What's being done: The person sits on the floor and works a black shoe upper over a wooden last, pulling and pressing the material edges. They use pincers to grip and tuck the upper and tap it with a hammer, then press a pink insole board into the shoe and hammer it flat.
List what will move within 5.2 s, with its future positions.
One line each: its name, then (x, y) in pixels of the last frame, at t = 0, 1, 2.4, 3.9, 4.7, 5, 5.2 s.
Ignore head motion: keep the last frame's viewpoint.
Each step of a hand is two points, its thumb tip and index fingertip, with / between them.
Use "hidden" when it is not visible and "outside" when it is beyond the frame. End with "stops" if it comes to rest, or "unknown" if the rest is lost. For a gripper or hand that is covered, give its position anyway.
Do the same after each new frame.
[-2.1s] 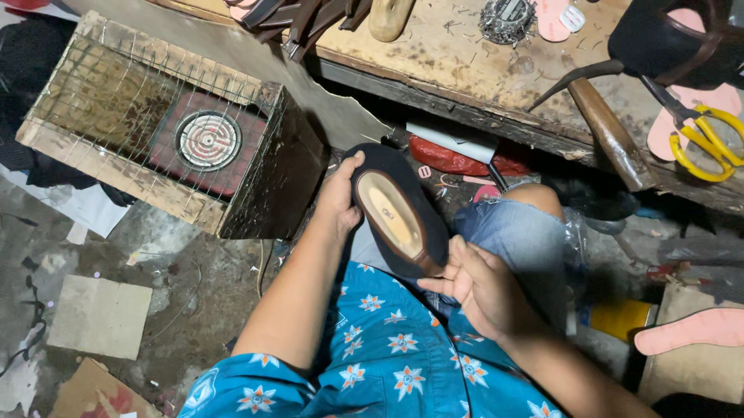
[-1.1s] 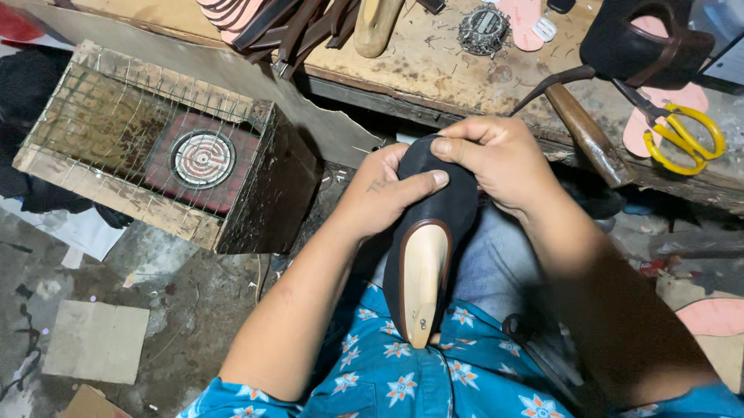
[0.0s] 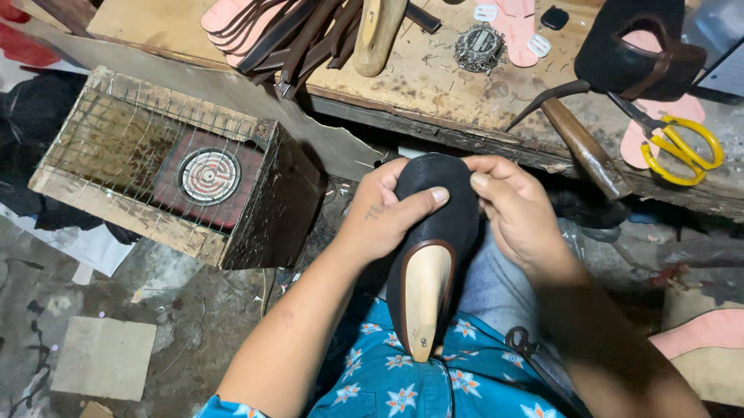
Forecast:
black shoe on wooden last with pink insole: (430, 250) (428, 217) (351, 205) (431, 231) (351, 188) (362, 211) (348, 219)
metal pincers: (539, 365) (539, 365) (539, 365) (482, 259) (365, 193) (387, 232) (372, 249)
left hand: (442, 196)/(444, 178) (459, 246)/(448, 212) (348, 186)/(346, 155) (453, 248)/(459, 211) (329, 166)/(338, 144) (348, 222)/(357, 187) (342, 217)/(340, 204)
right hand: (476, 184)/(465, 171) (466, 219)/(460, 192) (496, 311)/(498, 295) (471, 284)/(490, 264) (373, 219)/(389, 199) (388, 253)/(408, 235) (374, 265)/(391, 248)

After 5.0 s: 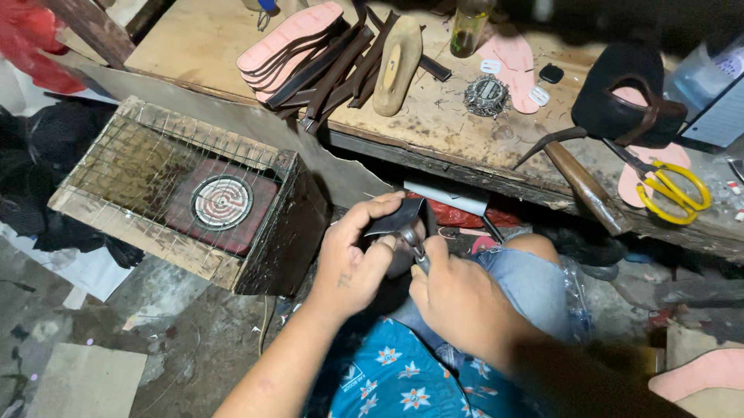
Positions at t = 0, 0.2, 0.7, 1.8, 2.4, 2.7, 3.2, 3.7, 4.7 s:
black shoe on wooden last with pink insole: (399, 232) (383, 240) (388, 225) (426, 211) (473, 276) (473, 276) (474, 272) (417, 245) (413, 232)
metal pincers: (418, 253) (403, 269) (415, 260) (535, 377) stops
wooden-handled hammer: (578, 176) (578, 176) (578, 176) (589, 187) (619, 272) (622, 272) (720, 223) (675, 181) (674, 179)
loose black shoe upper with brown trim: (625, 99) (625, 99) (625, 99) (626, 105) (590, 146) stops
left hand: (385, 241)/(395, 210) (378, 238)/(376, 225) (369, 205)/(363, 198) (425, 213)/(418, 182) (506, 251)/(504, 248) (507, 253)/(503, 253) (502, 244)/(505, 238) (422, 205)/(432, 195) (416, 233)/(412, 204)
right hand: (415, 275)/(434, 259) (402, 286)/(418, 271) (423, 280)/(427, 262) (564, 225)/(593, 215) (597, 287)/(594, 290) (595, 297)/(598, 289) (688, 241)/(682, 243) (674, 177)/(671, 175) (501, 323)/(507, 280)

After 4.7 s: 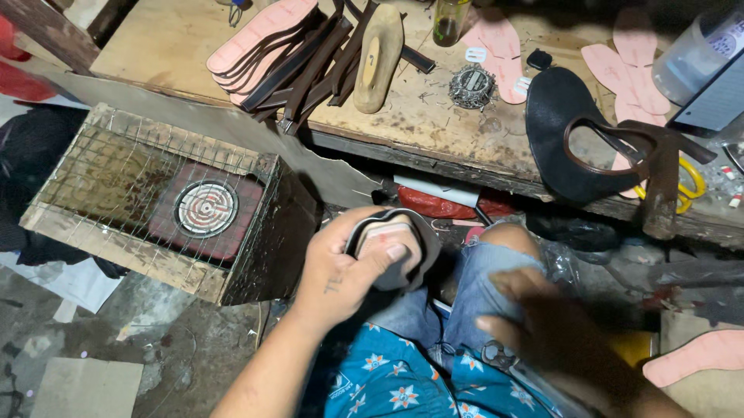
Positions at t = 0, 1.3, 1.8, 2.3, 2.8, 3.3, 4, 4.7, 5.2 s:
black shoe on wooden last with pink insole: (393, 248) (443, 274) (414, 221) (420, 218) (400, 234) (385, 224) (408, 222) (478, 289) (481, 291)
metal pincers: (521, 374) (522, 334) (437, 250) (438, 253) (412, 272) (522, 367) (535, 375) stops
wooden-handled hammer: (661, 174) (661, 174) (661, 174) (661, 174) (661, 174) (661, 174) (671, 175) (687, 256) (585, 278)
left hand: (396, 251)/(390, 218) (479, 313)/(501, 280) (407, 232)/(418, 192) (403, 222)/(417, 189) (390, 229)/(389, 209) (361, 207)/(361, 179) (395, 206)/(395, 175) (519, 249)/(524, 229) (519, 251)/(524, 244)
right hand: (492, 331)/(497, 285) (518, 367)/(522, 311) (424, 250)/(441, 236) (445, 284)/(451, 253) (415, 284)/(420, 254) (520, 383)/(524, 338) (667, 208)/(714, 208) (622, 287)/(625, 288) (570, 306)/(576, 287)

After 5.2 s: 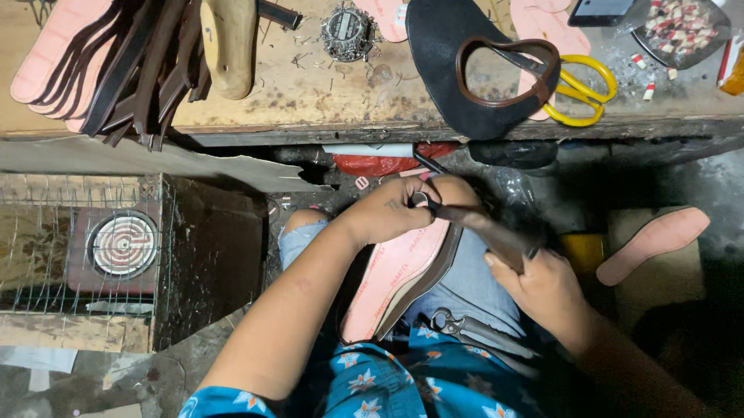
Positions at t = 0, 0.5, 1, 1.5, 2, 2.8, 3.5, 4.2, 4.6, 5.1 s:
black shoe on wooden last with pink insole: (401, 273) (398, 269) (394, 271) (400, 267) (384, 257) (340, 289) (344, 302) (358, 314) (351, 233) (356, 269)
metal pincers: (479, 337) (479, 337) (479, 337) (479, 337) (479, 337) (479, 337) (479, 337) (479, 337) (479, 337) (480, 262)
wooden-handled hammer: (494, 236) (499, 236) (573, 131) (612, 89) (622, 110) stops
left hand: (430, 219)/(436, 209) (423, 228)/(439, 209) (420, 232)/(428, 218) (404, 257)/(410, 238) (355, 224)/(381, 204) (336, 278)/(340, 249) (292, 291)/(309, 285) (296, 310)/(393, 275) (385, 260)/(346, 199) (384, 275)/(381, 241)
right hand: (491, 263)/(496, 240) (493, 269)/(507, 242) (574, 186)/(598, 168) (602, 126)/(630, 102) (498, 216)/(506, 192) (391, 319)/(392, 269) (388, 258)/(387, 252) (385, 266)/(373, 249) (440, 366)/(447, 313) (458, 305)/(466, 279)

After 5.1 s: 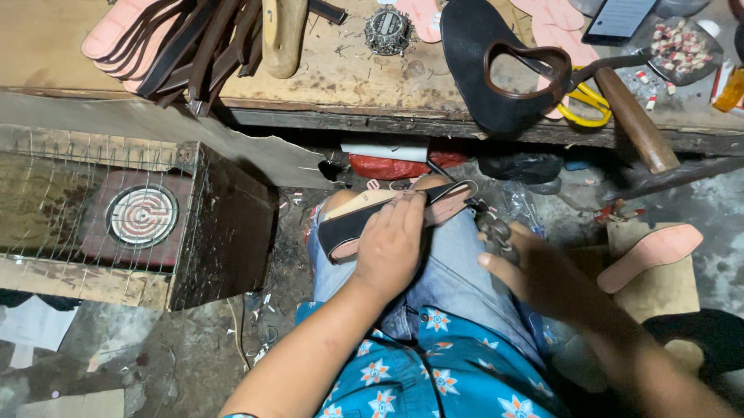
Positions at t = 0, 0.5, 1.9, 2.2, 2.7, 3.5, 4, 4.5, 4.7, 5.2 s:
black shoe on wooden last with pink insole: (393, 218) (399, 233) (405, 210) (401, 207) (411, 201) (376, 223) (378, 213) (379, 207) stops
metal pincers: (498, 236) (471, 249) (438, 222) (454, 223) (461, 230) (407, 275) (425, 268) (379, 238) (377, 241) (370, 242)
left hand: (416, 227)/(419, 191) (428, 248)/(433, 214) (426, 200)/(425, 180) (424, 206)/(414, 174) (438, 212)/(437, 183) (337, 255)/(331, 222) (357, 256)/(348, 225) (340, 236)/(336, 214) (343, 239)/(340, 216) (347, 227)/(346, 211)
right hand: (481, 261)/(487, 244) (470, 272)/(473, 248) (441, 236)/(452, 226) (452, 237)/(464, 221) (451, 247)/(458, 225) (399, 285)/(388, 278) (408, 278)/(402, 270) (366, 244)/(379, 228) (381, 265)/(391, 249) (377, 267)/(390, 255)

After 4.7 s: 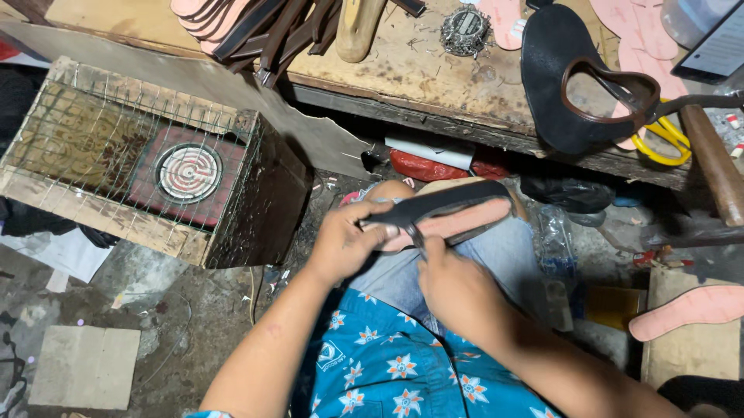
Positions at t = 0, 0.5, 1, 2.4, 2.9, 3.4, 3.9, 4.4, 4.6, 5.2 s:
black shoe on wooden last with pink insole: (439, 214) (436, 210) (434, 202) (391, 220) (412, 207) (360, 193) (373, 197) (370, 172) (366, 178) (418, 200)
metal pincers: (418, 240) (411, 240) (413, 232) (448, 275) (444, 232) (423, 264) (433, 260) (409, 217) (417, 236) (459, 209)
left hand: (390, 232)/(390, 208) (396, 221)/(395, 204) (391, 228)/(383, 199) (404, 241)/(408, 200) (425, 213)/(419, 180) (369, 188)/(362, 158) (382, 198)/(376, 167) (381, 165)/(364, 126) (369, 165)/(361, 127) (417, 208)/(426, 156)
right hand: (421, 265)/(434, 251) (417, 267)/(430, 257) (412, 250)/(422, 232) (457, 282)/(421, 256) (425, 235)/(439, 222) (427, 265)/(405, 251) (421, 246)/(408, 237) (393, 208)/(392, 205) (417, 234)/(395, 213) (455, 234)/(457, 200)

